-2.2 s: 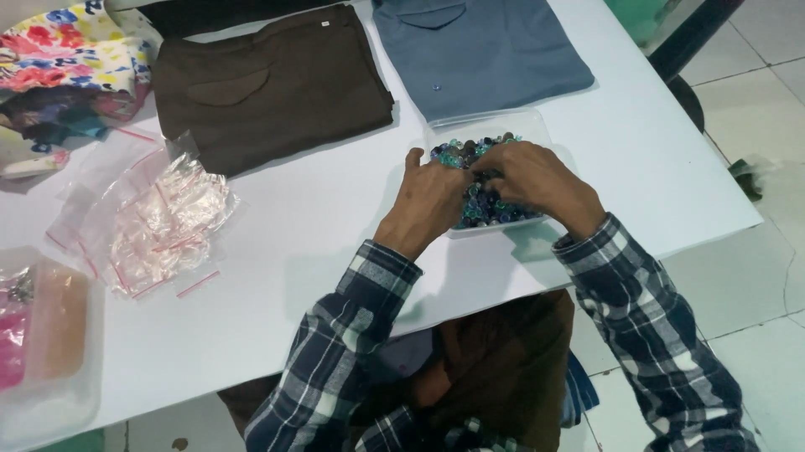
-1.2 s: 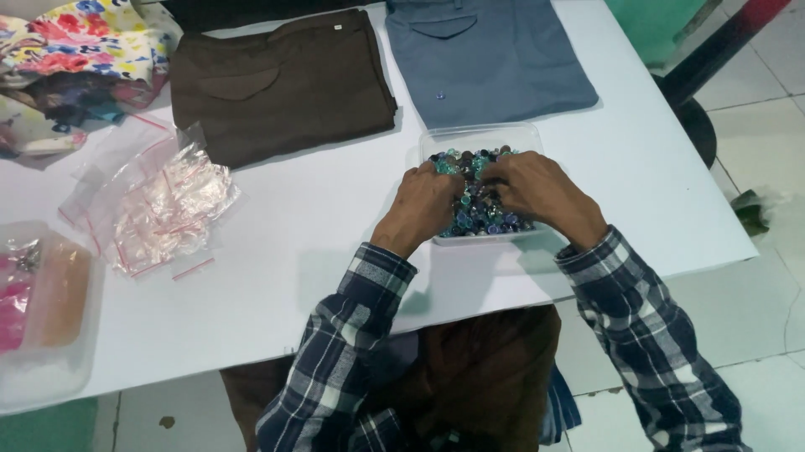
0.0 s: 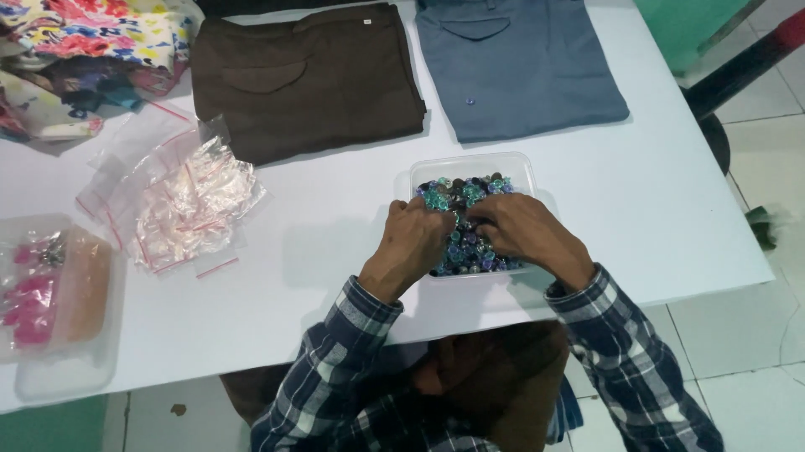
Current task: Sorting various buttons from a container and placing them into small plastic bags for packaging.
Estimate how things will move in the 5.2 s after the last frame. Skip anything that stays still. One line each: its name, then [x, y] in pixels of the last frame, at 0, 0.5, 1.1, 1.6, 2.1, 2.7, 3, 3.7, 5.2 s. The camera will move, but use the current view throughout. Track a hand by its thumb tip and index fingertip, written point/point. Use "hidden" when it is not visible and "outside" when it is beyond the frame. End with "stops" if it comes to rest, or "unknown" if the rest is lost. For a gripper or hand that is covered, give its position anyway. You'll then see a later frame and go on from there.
left hand: [434, 236]/[447, 235] [442, 223]/[449, 213] [437, 225]/[457, 200] [441, 224]/[460, 214] [434, 229]/[448, 220] [425, 206]/[435, 198] [427, 196]/[437, 188] [419, 185]/[432, 180] [452, 201]/[459, 190]
right hand: [480, 230]/[466, 218] [485, 207]/[471, 183] [489, 226]/[479, 215] [497, 199]/[481, 190] [487, 217]/[477, 202] [481, 222]/[457, 207] [479, 199]/[459, 189] [457, 203]/[449, 191] [476, 194]/[461, 166]

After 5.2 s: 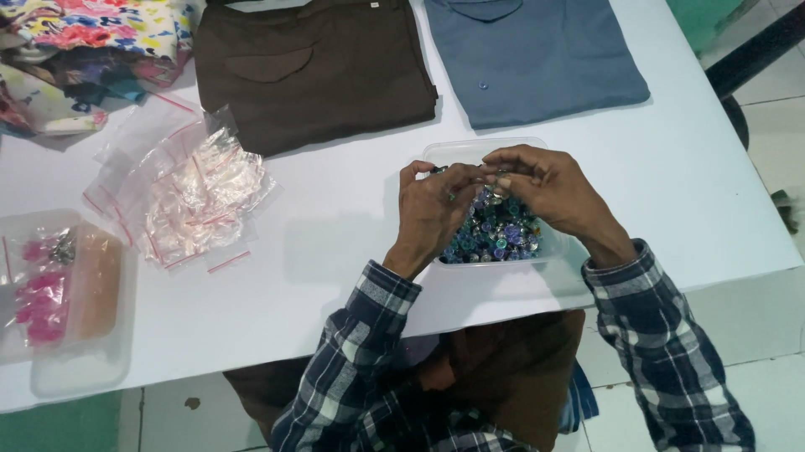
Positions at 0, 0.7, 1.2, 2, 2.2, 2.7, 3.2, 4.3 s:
dark round button: hidden [417, 200] [381, 215] [340, 233] stops
dark round button: [492, 178] [429, 198] [400, 213] [363, 233] stops
left hand: [476, 190]/[483, 178] [417, 205]/[412, 195] [337, 236]/[335, 226] [450, 207]/[462, 207] [458, 201]/[465, 199] [469, 184]/[467, 188] [464, 184]/[473, 174] [485, 179]/[488, 174]
right hand: [500, 182]/[485, 153] [437, 203]/[431, 192] [352, 238]/[341, 234] [488, 213]/[471, 203] [493, 193]/[478, 181] [492, 194]/[483, 184] [498, 191]/[494, 165] [525, 201]/[521, 200]

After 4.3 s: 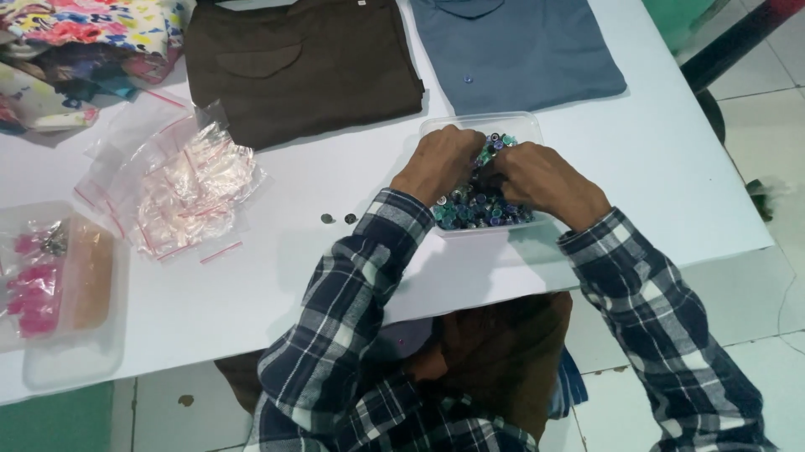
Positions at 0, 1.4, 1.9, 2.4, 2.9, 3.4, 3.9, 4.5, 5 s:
dark metallic button: hidden hidden hidden hidden hidden hidden hidden [422, 152] [340, 234]
dark metallic button: hidden hidden hidden hidden hidden hidden [486, 154] [434, 153] [352, 226]
left hand: [467, 164]/[470, 160] [324, 229]/[337, 221] [351, 215]/[354, 205] [442, 167]/[457, 167] [460, 170]/[467, 166] [459, 154]/[466, 150] [476, 159]/[488, 149] [418, 160]/[410, 154] [321, 241]/[332, 233]
right hand: [505, 184]/[501, 184] [358, 228]/[349, 222] [432, 203]/[418, 193] [486, 187]/[483, 181] [509, 175]/[496, 166] [499, 174]/[487, 173] [496, 157]/[486, 160] [437, 155]/[434, 146] [361, 240]/[347, 237]

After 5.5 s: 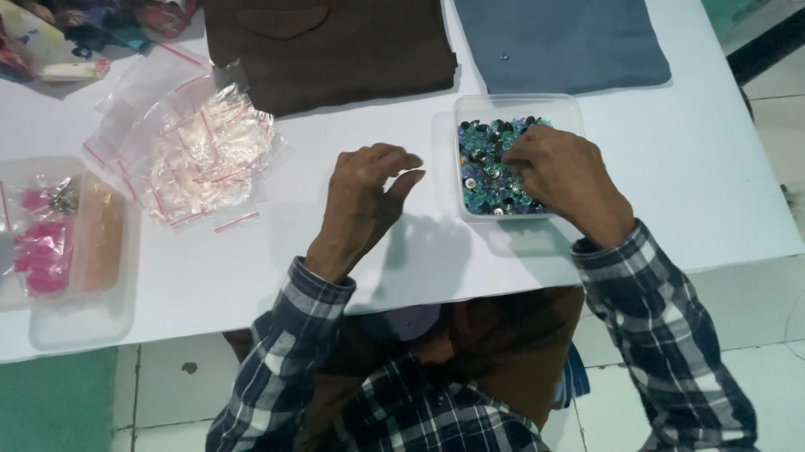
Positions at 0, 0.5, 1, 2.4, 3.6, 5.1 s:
shiny metal button: hidden hidden hidden hidden [515, 127] [505, 108]
left hand: [417, 174]/[420, 166] [490, 164]/[502, 164] [519, 182]/[518, 183] [506, 135]/[527, 125] [508, 130]/[521, 118] [496, 115]/[507, 100]
right hand: [523, 162]/[503, 160] [513, 166]/[513, 158] [556, 146]/[544, 142] [537, 189]/[525, 178] [542, 145]/[529, 138] [483, 179]/[485, 174]

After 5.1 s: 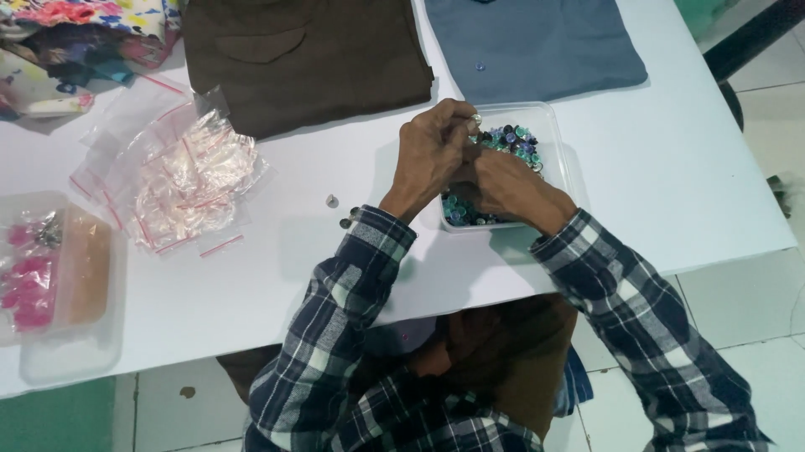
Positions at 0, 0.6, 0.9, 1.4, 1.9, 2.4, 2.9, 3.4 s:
left hand: [469, 127]/[478, 111] [478, 130]/[489, 116] [471, 122]/[479, 111] [465, 123]/[469, 113] [464, 121]/[470, 112] [457, 124]/[466, 114] [458, 122]/[464, 112] [455, 122]/[460, 117]
right hand: [462, 189]/[464, 184] [501, 182]/[492, 180] [500, 165]/[490, 170] [499, 153]/[486, 142] [501, 165]/[486, 163] [483, 168]/[481, 154] [494, 167]/[488, 165] [496, 149]/[492, 151]

